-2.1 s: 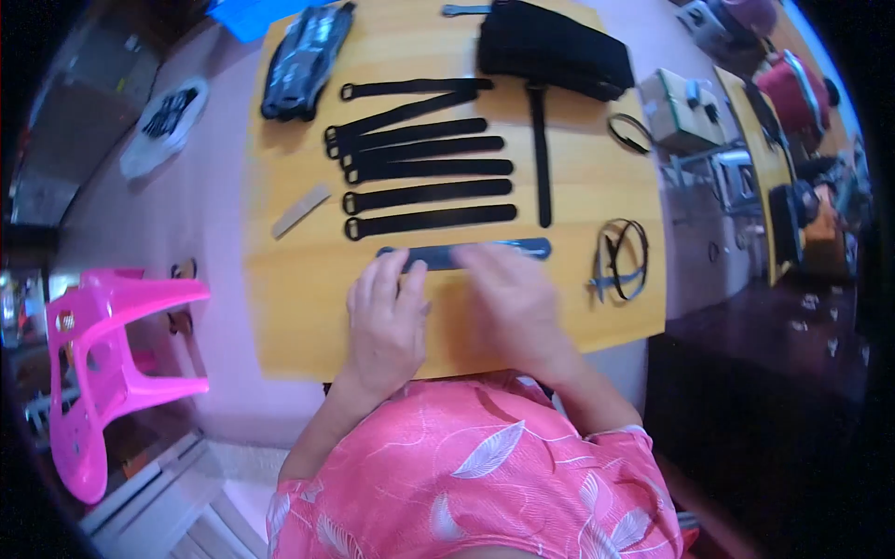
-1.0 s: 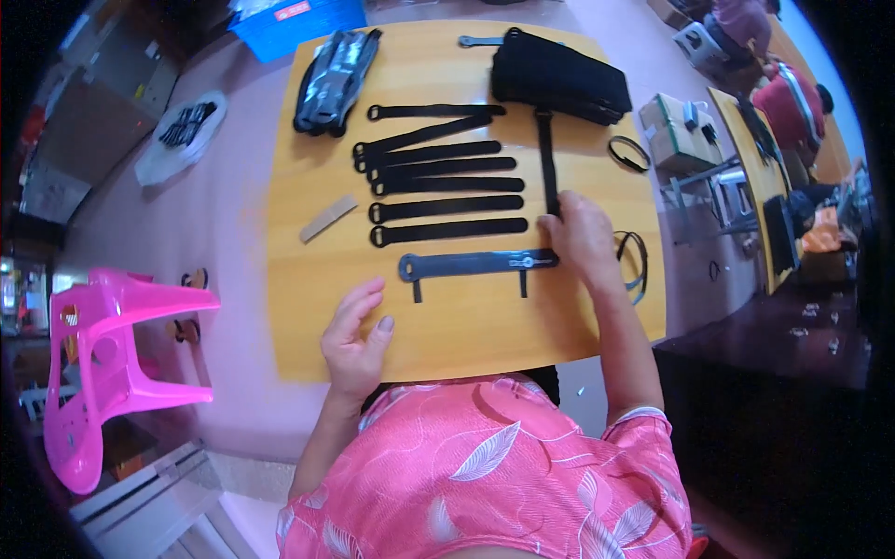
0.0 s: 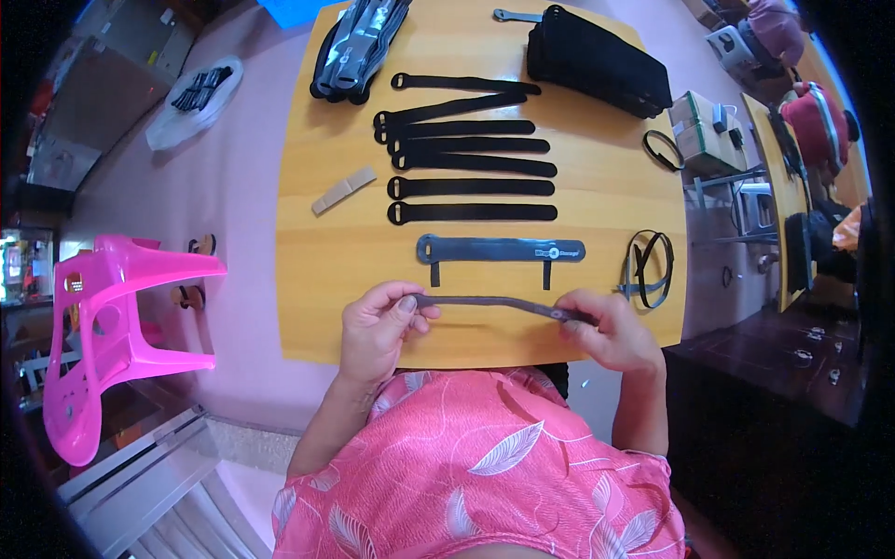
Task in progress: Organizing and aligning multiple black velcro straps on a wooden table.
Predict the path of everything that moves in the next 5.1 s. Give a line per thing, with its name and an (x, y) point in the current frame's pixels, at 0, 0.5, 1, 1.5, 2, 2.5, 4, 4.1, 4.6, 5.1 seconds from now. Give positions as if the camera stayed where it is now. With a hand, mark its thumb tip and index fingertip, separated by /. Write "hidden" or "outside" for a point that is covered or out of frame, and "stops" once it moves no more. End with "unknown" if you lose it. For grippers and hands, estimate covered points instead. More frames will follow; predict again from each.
black velcro strap with grey logo side: (492, 300) (507, 273) (501, 263) (497, 263) stops
left hand: (413, 302)/(422, 292) (421, 281)/(417, 274) (413, 268)/(412, 265) (416, 267)/(415, 267) (415, 266)/(412, 270) (414, 268)/(411, 273) (413, 262)/(409, 269) (413, 263)/(408, 268) (407, 282)/(403, 255) (444, 302)/(439, 256)
right hand: (571, 327)/(560, 321) (584, 280)/(584, 281) (581, 267)/(583, 271) (580, 269)/(582, 272) (580, 268)/(584, 271) (579, 266)/(581, 270) (575, 265)/(579, 269) (575, 264)/(579, 267) (568, 266)/(581, 260) (532, 305)/(557, 252)

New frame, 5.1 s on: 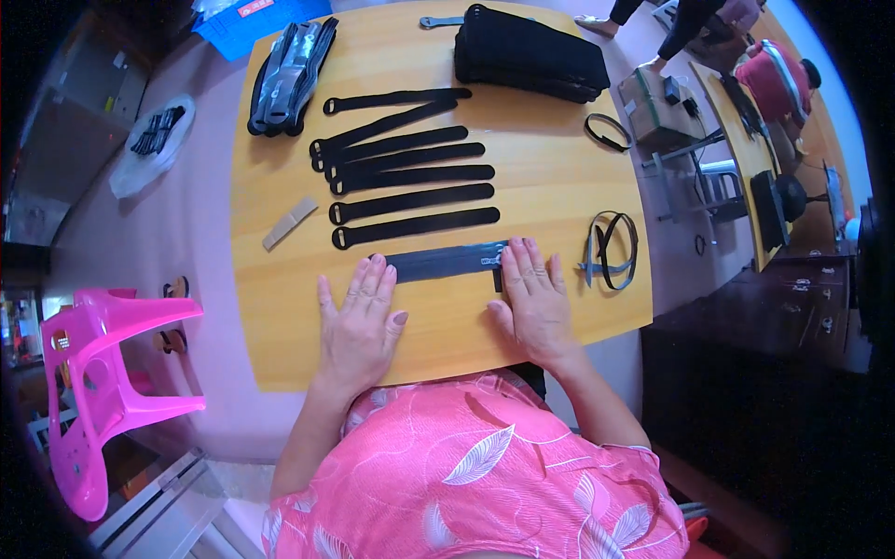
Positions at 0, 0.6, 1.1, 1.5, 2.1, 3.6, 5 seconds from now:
black velcro strap with grey logo side: (417, 225) (417, 225) (420, 221) (464, 262) (445, 318) (450, 284) (448, 283)
left hand: (401, 317)/(389, 273) (322, 275)/(318, 254) (361, 245)/(353, 216) (376, 287)/(362, 243) (370, 319)/(367, 314) (371, 295)/(367, 296) (368, 295)/(365, 299)
right hand: (491, 307)/(507, 251) (484, 259)/(471, 238) (423, 245)/(415, 231) (494, 285)/(487, 272) (522, 322)/(517, 312) (532, 267)/(537, 274) (528, 266)/(532, 270)

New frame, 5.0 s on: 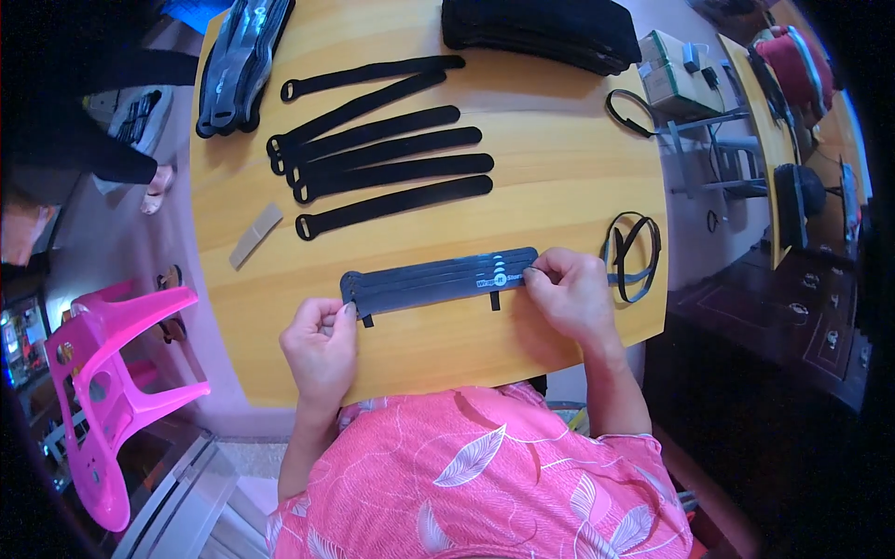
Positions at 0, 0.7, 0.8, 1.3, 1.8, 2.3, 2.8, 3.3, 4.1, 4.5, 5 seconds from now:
left hand: (349, 308)/(347, 313) (358, 308)/(352, 308) (355, 312)/(350, 306) (354, 315)/(348, 295) (356, 319)/(347, 297) (355, 318)/(345, 294) (296, 332)/(299, 265) (357, 305)/(369, 230) (286, 292)/(294, 288) (280, 133)/(282, 115) (318, 72)/(322, 69)
right hand: (532, 274)/(537, 277) (540, 272)/(542, 275) (538, 270)/(541, 275) (533, 270)/(536, 271) (533, 270)/(534, 271) (529, 267)/(533, 268) (452, 289)/(474, 283) (486, 315)/(507, 247) (390, 331)/(378, 312) (363, 303)/(369, 287) (375, 297)/(369, 273)

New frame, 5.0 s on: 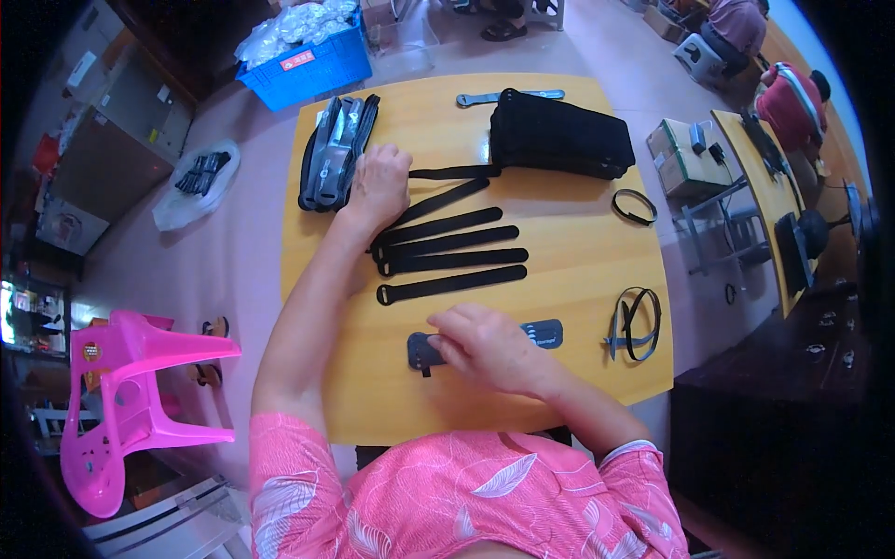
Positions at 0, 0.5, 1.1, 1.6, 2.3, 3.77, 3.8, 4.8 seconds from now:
black velcro strap with grey logo side: (445, 172) (445, 183) (392, 150) (285, 124) (422, 410) (486, 363) stops
left hand: (400, 175)/(402, 174) (405, 187)/(404, 178) (367, 134)/(369, 128) (253, 242)/(244, 234) (407, 415)/(394, 412) (413, 377)/(414, 372) (414, 375)/(414, 371) (414, 375)/(409, 363)
right hand: (439, 346)/(436, 328) (412, 264)/(409, 223) (403, 266)/(416, 219) (403, 259)/(416, 214) (503, 399)/(490, 373) (567, 357)/(569, 359) (567, 356)/(569, 358) (565, 348)/(569, 351)

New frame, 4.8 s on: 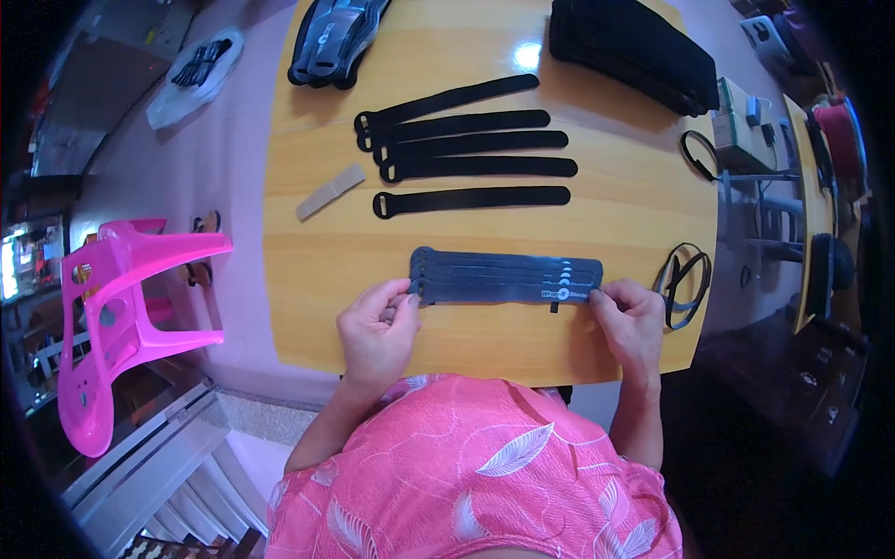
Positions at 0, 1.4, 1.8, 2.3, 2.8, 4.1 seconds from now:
left hand: (413, 299)/(408, 283) (408, 295)/(405, 285) (414, 295)/(412, 284) (406, 294)/(406, 286) (414, 293)/(407, 285) (485, 324)/(480, 258)
right hand: (597, 296)/(599, 300) (597, 295)/(600, 299) (596, 294)/(601, 298) (592, 291)/(597, 292) (594, 293)/(599, 298) (534, 324)/(576, 271)

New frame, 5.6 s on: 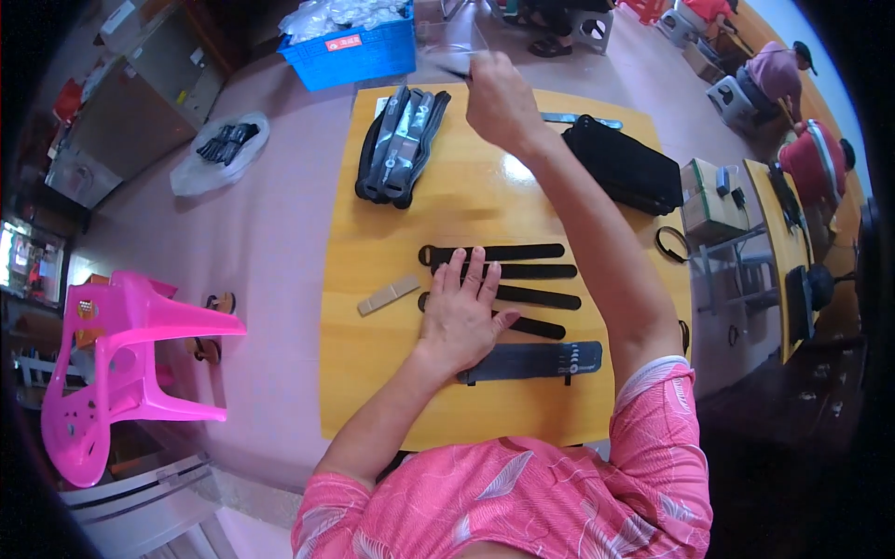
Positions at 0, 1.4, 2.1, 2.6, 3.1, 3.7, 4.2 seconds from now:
black velcro strap with grey logo side: (461, 74) (526, 394) (524, 377) stops
left hand: (514, 311)/(494, 268) (456, 404)/(455, 397) (449, 379)/(449, 380) stops
right hand: (476, 82)/(480, 75) (597, 388)/(599, 390) (597, 368)/(597, 374) stops

